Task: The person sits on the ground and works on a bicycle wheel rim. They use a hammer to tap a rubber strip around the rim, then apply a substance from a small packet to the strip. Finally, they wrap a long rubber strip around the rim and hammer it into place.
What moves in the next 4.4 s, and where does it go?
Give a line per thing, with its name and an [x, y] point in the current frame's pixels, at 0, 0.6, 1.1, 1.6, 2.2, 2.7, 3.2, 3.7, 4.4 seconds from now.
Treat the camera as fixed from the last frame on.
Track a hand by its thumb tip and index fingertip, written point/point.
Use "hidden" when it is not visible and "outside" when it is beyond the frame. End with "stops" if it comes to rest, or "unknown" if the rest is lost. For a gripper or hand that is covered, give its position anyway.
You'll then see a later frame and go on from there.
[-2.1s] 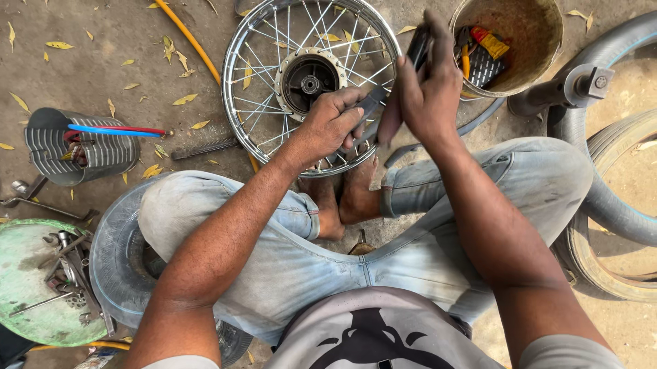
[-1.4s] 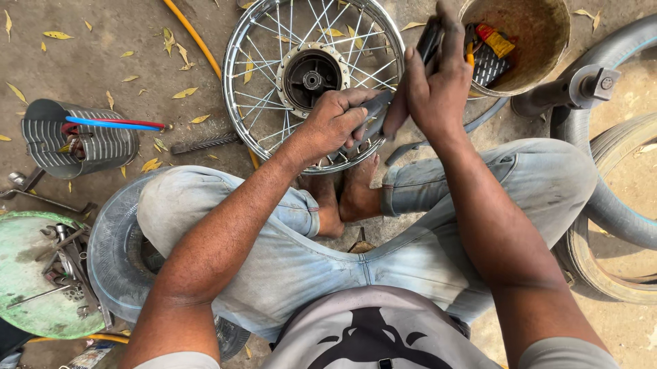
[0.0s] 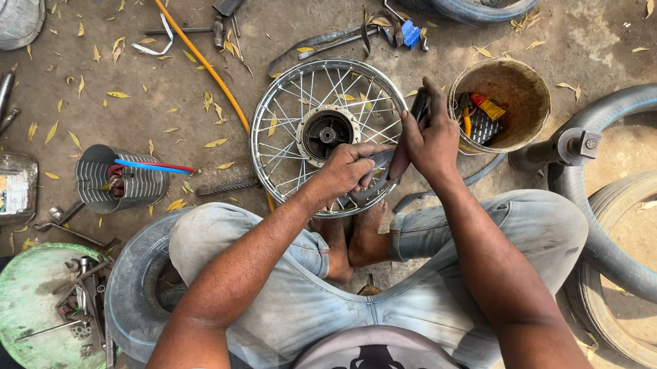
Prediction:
short dark rubber strip: [376, 164] [366, 143] [363, 146] [368, 178] [377, 166] [372, 179] [380, 169] [376, 153] [368, 156]
file tool with reddish-brown handle: [409, 135] [387, 176] [391, 175] [387, 184] [413, 141] [392, 179] [407, 137] [410, 139] [401, 146]
left hand: [370, 162]/[384, 146] [364, 141]/[372, 117] [363, 152]/[375, 141] [374, 165]/[381, 161] [373, 172]/[387, 162] [374, 168]/[387, 158] [380, 172]/[394, 163] [373, 163]/[382, 154] [368, 162]/[375, 161]
right hand: [397, 122]/[419, 85] [382, 146]/[378, 139] [385, 153]/[390, 130] [387, 141]/[402, 108] [406, 123]/[422, 107] [390, 141]/[404, 112] [403, 121]/[420, 88] [402, 126]/[424, 93] [395, 129]/[417, 96]

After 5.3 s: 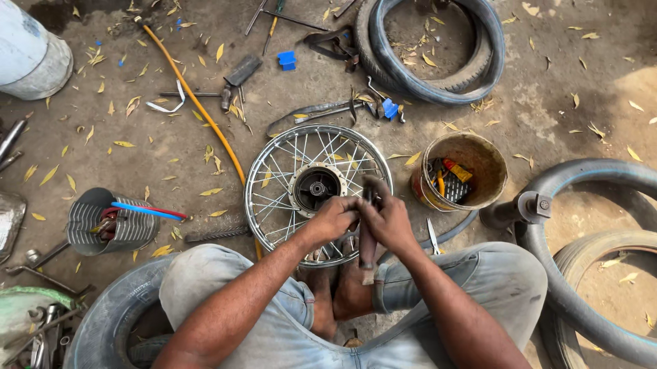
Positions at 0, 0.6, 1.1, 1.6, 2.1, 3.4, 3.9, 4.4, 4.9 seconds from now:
short dark rubber strip: [350, 217] [361, 212] [354, 213] [365, 214] [356, 206] [359, 222] [364, 215] [352, 227] [362, 222]
file tool with reddish-brown handle: [368, 232] [381, 217] [368, 225] [388, 195] [378, 212] [376, 209] [388, 202] [367, 236] [383, 200]
right hand: [369, 188]/[380, 163] [375, 186]/[386, 163] [373, 185]/[385, 160] [381, 179]/[396, 158] [375, 186]/[387, 162] [373, 188]/[385, 164] [380, 187]/[395, 164] [371, 193]/[382, 166] [383, 181]/[399, 159]

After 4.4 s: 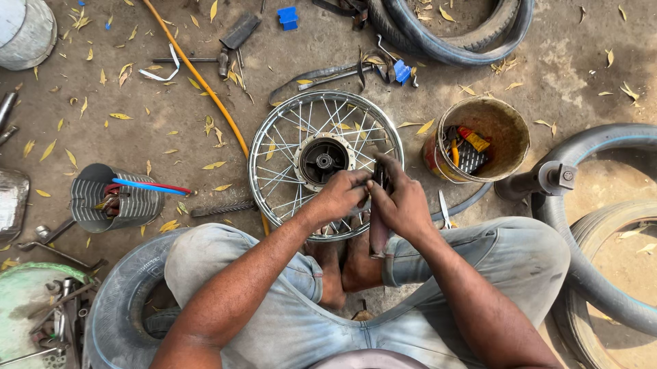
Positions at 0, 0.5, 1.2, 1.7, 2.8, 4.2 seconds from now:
short dark rubber strip: [361, 200] [372, 195] [369, 194] [372, 193] stops
file tool with reddish-brown handle: [378, 210] [396, 172] [385, 191] [404, 167] [404, 164] [392, 177]
right hand: [382, 164]/[394, 135] [395, 151]/[413, 126] [386, 164]/[399, 139] [399, 148]/[414, 125] [398, 148]/[414, 124] [392, 153]/[403, 127]

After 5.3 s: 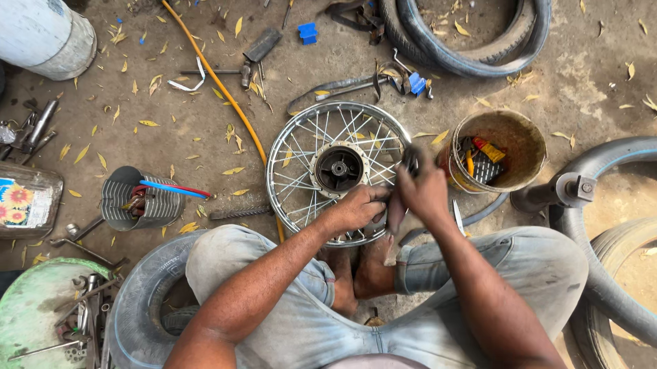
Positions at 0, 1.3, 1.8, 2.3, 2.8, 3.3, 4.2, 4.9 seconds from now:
short dark rubber strip: [380, 210] [387, 196] [376, 205] [382, 205] [388, 199] [378, 189] [379, 208] [373, 189]
file tool with reddish-brown handle: [400, 197] [418, 176] [393, 215] [399, 196] [417, 176] [403, 207] [398, 207] [483, 146]
left hand: [383, 204]/[394, 202] [381, 201]/[389, 198] [381, 197]/[385, 199] [384, 201]/[388, 203] [383, 203]/[392, 200] [379, 195]/[384, 197] [385, 202]/[393, 202] [374, 192]/[386, 182]
right hand: [401, 164]/[413, 138] [408, 159]/[424, 133] [396, 171]/[407, 144] [398, 167]/[411, 140] [408, 161]/[424, 137] [399, 169]/[409, 142] [397, 175]/[405, 155] [501, 131]/[487, 147]

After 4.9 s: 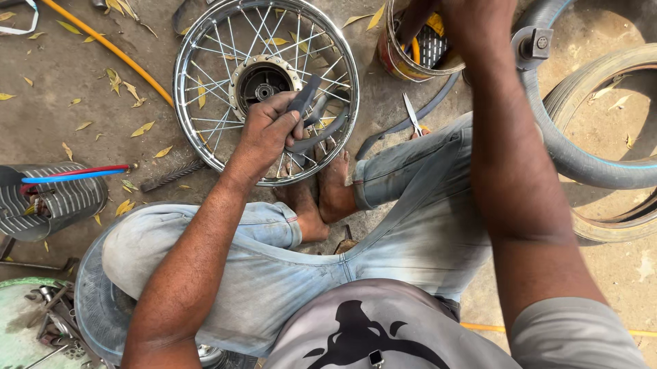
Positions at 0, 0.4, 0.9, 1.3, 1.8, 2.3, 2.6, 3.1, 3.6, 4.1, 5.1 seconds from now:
short dark rubber strip: [298, 109] [297, 101] [303, 107] [306, 103] [312, 112] [313, 119] hidden hidden hidden hidden [313, 142]
file tool with reddish-brown handle: [416, 15] [418, 37] [413, 25] [421, 29] stops
red and yellow glue tube: [435, 23] [435, 23] [435, 23] outside [345, 61] [296, 110] [312, 113] [317, 115] [310, 115] [305, 126] [293, 134]
left hand: [300, 113]/[312, 96] [298, 107]/[307, 92] [298, 112]/[310, 92] [298, 98]/[315, 100] [326, 102]/[328, 96] [321, 109]/[302, 120] [332, 119]/[314, 119] [317, 123]/[305, 122] [322, 120]/[308, 117] [330, 129]/[321, 131] [314, 136]/[315, 137]
right hand: outside/[423, 14] [428, 45]/[423, 20] [412, 35]/[432, 24] outside [345, 87]/[344, 80] [423, 25]/outside outside [323, 88]/[334, 114] [325, 93]/[335, 93] [332, 102]/[320, 93] [316, 110]/[313, 108]

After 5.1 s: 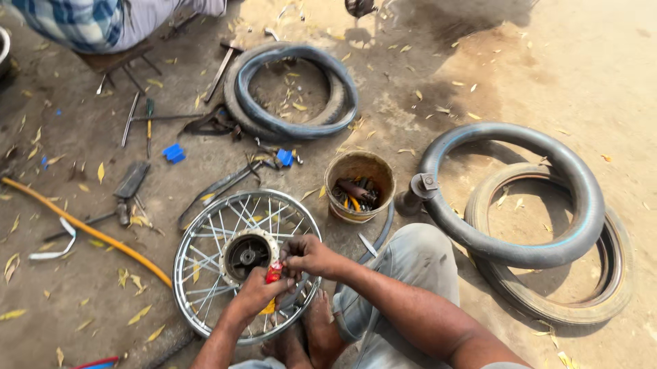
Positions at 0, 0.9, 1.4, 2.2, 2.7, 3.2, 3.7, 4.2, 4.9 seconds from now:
short dark rubber strip: [289, 290] [280, 288] [274, 287] [251, 266] [252, 263] [275, 287] [293, 284] [293, 277] [271, 264]
red and yellow glue tube: [271, 285] [281, 280] [298, 241] [330, 196] [317, 208] [304, 252] [300, 233] [307, 222] [290, 284]
left hand: [290, 284]/[291, 286] [298, 281]/[295, 288] [278, 258]/[282, 275] [244, 252]/[252, 235] [252, 253]/[259, 248] [275, 267]/[284, 268] [293, 274]/[301, 272] [293, 275]/[300, 269] [273, 259]/[278, 259]
right hand: [287, 263]/[284, 262] [291, 262]/[289, 255] [308, 230]/[307, 225] [335, 195]/[327, 192] [320, 209]/[317, 207] [310, 229]/[316, 233] [296, 239]/[305, 236] [301, 229]/[313, 225] [300, 289]/[289, 281]

